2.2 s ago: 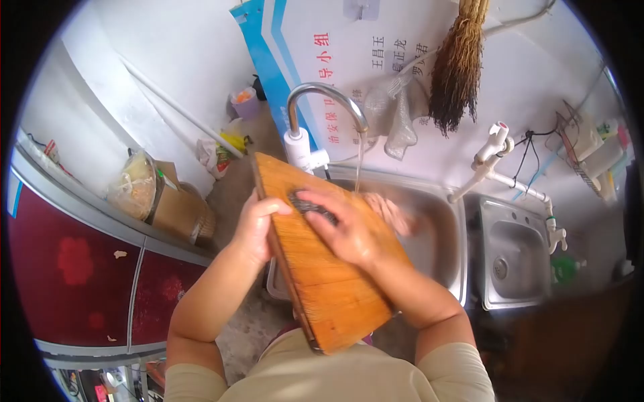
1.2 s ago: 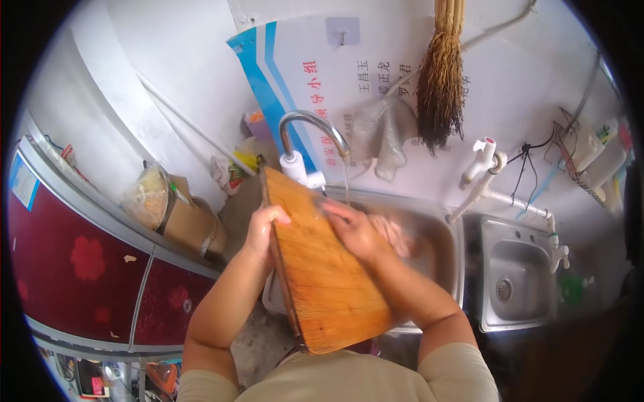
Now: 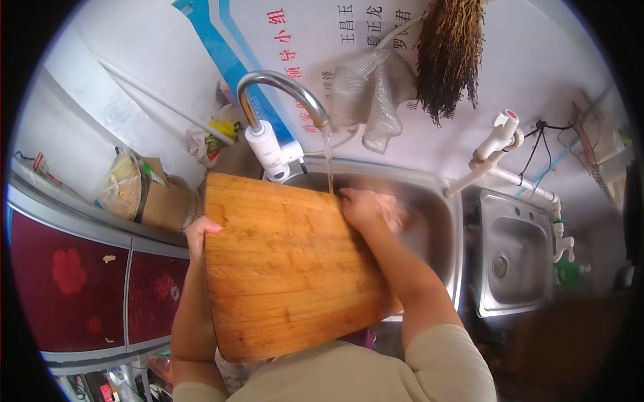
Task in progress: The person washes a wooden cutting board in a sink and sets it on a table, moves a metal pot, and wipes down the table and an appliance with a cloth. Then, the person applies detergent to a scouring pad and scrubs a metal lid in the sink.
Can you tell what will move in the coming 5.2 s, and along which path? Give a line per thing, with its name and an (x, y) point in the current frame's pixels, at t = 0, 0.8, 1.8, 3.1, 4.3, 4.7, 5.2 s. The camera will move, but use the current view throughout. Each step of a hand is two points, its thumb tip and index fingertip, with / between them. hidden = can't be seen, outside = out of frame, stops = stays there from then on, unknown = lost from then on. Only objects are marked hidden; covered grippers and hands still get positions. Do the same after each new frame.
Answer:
wooden cutting board: (292, 263) (303, 264) (389, 237) (388, 240) (413, 224) (408, 222) (402, 222)
steel wool scouring pad: (342, 198) (398, 244) (493, 252) (359, 235) (328, 169) (333, 164) (392, 162)
left hand: (213, 222)/(228, 211) (208, 228)/(224, 217) (322, 171)/(316, 176) (323, 177)/(322, 182) (322, 214)/(331, 231) (319, 212)/(330, 231) (322, 203)/(330, 210)
right hand: (343, 198)/(338, 189) (388, 233)/(393, 223) (481, 251)/(502, 240) (350, 252)/(355, 235) (331, 185)/(327, 170) (334, 182)/(329, 166) (390, 172)/(389, 157)

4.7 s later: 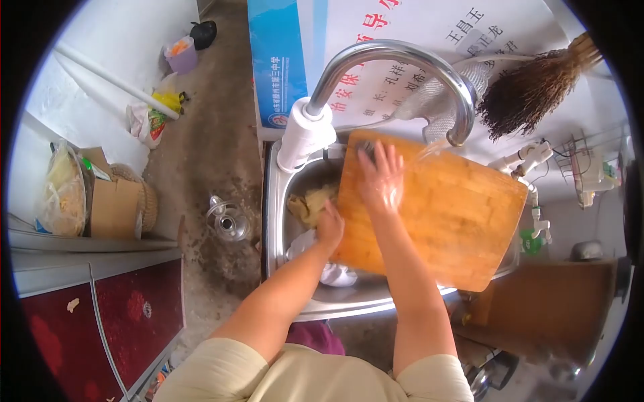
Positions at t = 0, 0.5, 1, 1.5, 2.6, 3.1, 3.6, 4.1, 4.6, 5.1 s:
steel wool scouring pad: (367, 152) (421, 152) (424, 203) (431, 228) (364, 227) (356, 196) (367, 204) (380, 186) (370, 190) (516, 196)
left hand: (330, 201)/(340, 219) (342, 192)/(345, 198) (344, 190)/(343, 200) (344, 189)/(340, 193) (338, 186)/(339, 199) (338, 183)/(343, 193) (338, 184)/(342, 191) (353, 187)/(351, 189) (344, 186)/(347, 186) (347, 188)/(346, 189)
right hand: (369, 172)/(363, 154) (418, 162)/(418, 148) (421, 220)/(420, 203) (430, 246)/(427, 229) (372, 255)/(362, 230) (362, 219)/(353, 195) (375, 230)/(365, 206) (383, 206)/(375, 187) (372, 212)/(364, 192) (507, 210)/(514, 193)

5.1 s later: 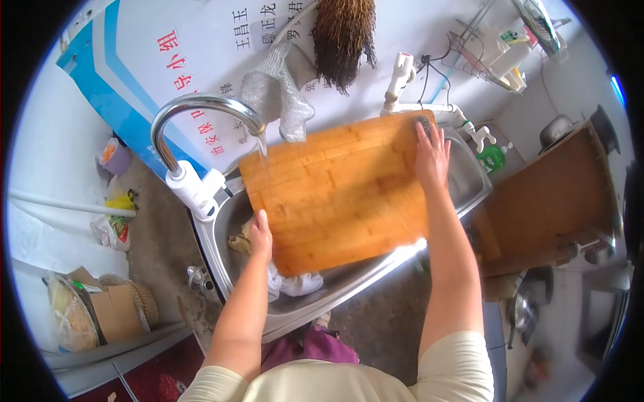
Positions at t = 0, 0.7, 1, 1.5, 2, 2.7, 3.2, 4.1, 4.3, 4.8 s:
steel wool scouring pad: (423, 126) (361, 223) (400, 211) (334, 209) (272, 210) (281, 176) (326, 203) (290, 225) (366, 145) (315, 158)
left hand: (261, 210)/(267, 210) (260, 212)/(268, 210) (260, 211)/(268, 209) (257, 211)/(263, 207) (258, 208)/(254, 205) (258, 206)/(254, 199) (257, 202)/(262, 202) (254, 205)/(259, 202) (255, 205)/(259, 203) (256, 205)/(265, 203)
right hand: (422, 143)/(418, 124) (374, 240)/(361, 232) (397, 231)/(394, 210) (342, 231)/(325, 213) (274, 209)/(274, 187) (277, 175)/(281, 163) (341, 212)/(329, 205) (302, 238)/(291, 230) (378, 160)/(367, 146) (335, 172)/(319, 159)

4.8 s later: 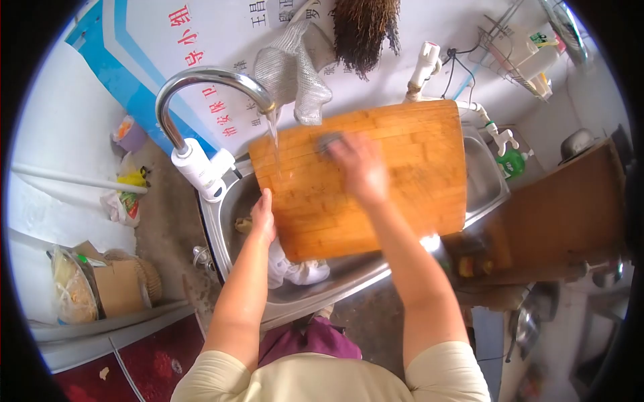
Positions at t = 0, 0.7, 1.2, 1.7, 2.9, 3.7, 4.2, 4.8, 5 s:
steel wool scouring pad: (330, 145) (426, 195) (419, 199) (304, 221) hidden hidden hidden hidden hidden
left hand: (266, 189)/(275, 188) (260, 190)/(271, 190) (258, 190)/(269, 188) (252, 184)/(243, 181) (330, 239)/(331, 220) (267, 203)/(259, 192) (247, 178)/(241, 164) (280, 220)/(270, 213) (278, 218)/(272, 220)
right hand: (351, 161)/(335, 146) (431, 210)/(429, 193) (425, 217)/(420, 197) (325, 236)/(304, 221) (447, 56)/(438, 51) (380, 128)/(376, 120) (341, 256)/(338, 252) (359, 238)/(360, 236) (452, 194)/(473, 189)

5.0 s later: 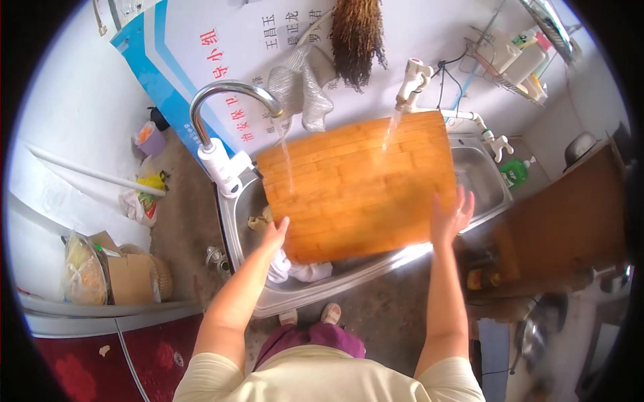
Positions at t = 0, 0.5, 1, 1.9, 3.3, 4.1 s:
wooden cutting board: (360, 187) (351, 225) (308, 269) (323, 293) (397, 268) (363, 257)
steel wool scouring pad: hidden hidden hidden hidden (330, 259) (332, 201)
left hand: (287, 217)/(282, 219) (272, 232)/(269, 237) (199, 304)/(208, 291) (199, 321)/(196, 309) (309, 317)/(288, 291) (303, 309)/(274, 282)
right hand: (443, 193)/(462, 188) (444, 209)/(445, 221) (390, 213)/(391, 219) (353, 232)/(348, 225) (342, 261)/(344, 257) (334, 203)/(327, 192)

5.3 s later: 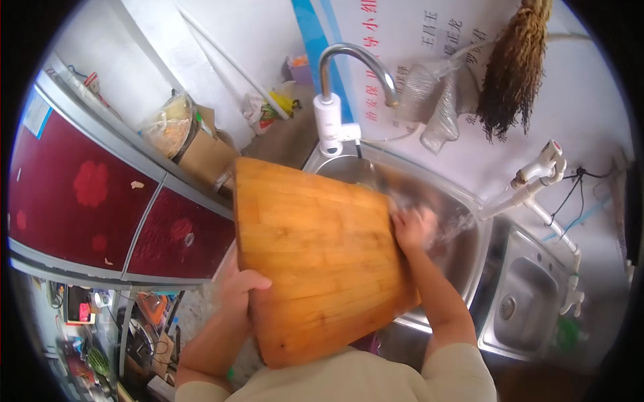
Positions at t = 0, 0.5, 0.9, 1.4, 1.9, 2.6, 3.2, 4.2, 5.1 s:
wooden cutting board: (320, 256) (314, 261) (324, 255) (352, 255) (376, 271) (360, 301) (383, 297) (458, 239) (440, 279)
steel wool scouring pad: (393, 213) (263, 185) (304, 170) (364, 254) (425, 249) (360, 354) (419, 356) (492, 257) (462, 209)
left hand: (267, 281)/(272, 229) (223, 219)/(285, 205) (258, 214)/(287, 192) (296, 240)/(302, 187) (328, 271)/(329, 200) (336, 277)/(326, 220) (380, 285)/(351, 216) (524, 211)/(501, 213) (473, 254)/(452, 258)
right hand: (396, 216)/(397, 213) (266, 200)/(257, 185) (304, 176)/(299, 163) (362, 273)/(360, 255) (424, 245)/(424, 242) (358, 353)/(354, 335) (422, 357)/(421, 343) (492, 279)/(478, 269) (477, 197)/(469, 193)

